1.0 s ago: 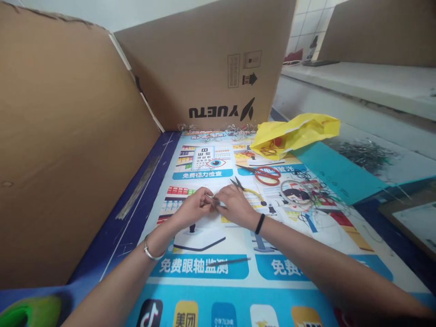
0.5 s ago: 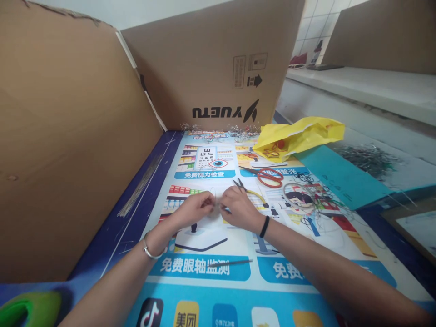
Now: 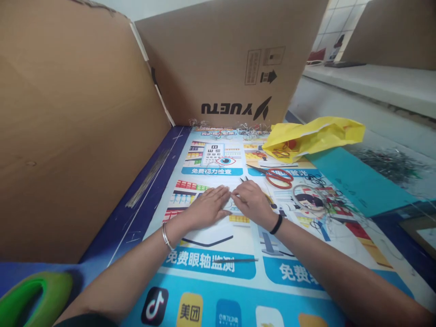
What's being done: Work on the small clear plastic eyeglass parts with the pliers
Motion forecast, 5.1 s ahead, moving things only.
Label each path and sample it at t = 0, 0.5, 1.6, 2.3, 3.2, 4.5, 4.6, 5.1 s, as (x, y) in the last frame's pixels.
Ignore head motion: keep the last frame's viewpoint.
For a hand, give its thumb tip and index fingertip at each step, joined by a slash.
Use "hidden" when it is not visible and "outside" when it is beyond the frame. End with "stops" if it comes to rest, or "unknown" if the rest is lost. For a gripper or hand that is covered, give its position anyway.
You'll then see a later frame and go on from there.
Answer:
small clear plastic piece: (231, 193) hidden (218, 188) (215, 183) (211, 182) (214, 182) (215, 182) hidden
left hand: (229, 214)/(233, 194) (200, 178)/(204, 162) (209, 190)/(208, 191) (204, 182)/(208, 180) (199, 189)/(202, 172) (204, 194)/(204, 191) (203, 194)/(205, 190) (220, 215)/(223, 198)
right hand: (234, 197)/(233, 198) (246, 184)/(243, 185) (225, 185)/(225, 191) (226, 183)/(223, 182) (227, 183)/(223, 174) (230, 181)/(225, 178) (232, 178)/(226, 175) (248, 230)/(240, 224)

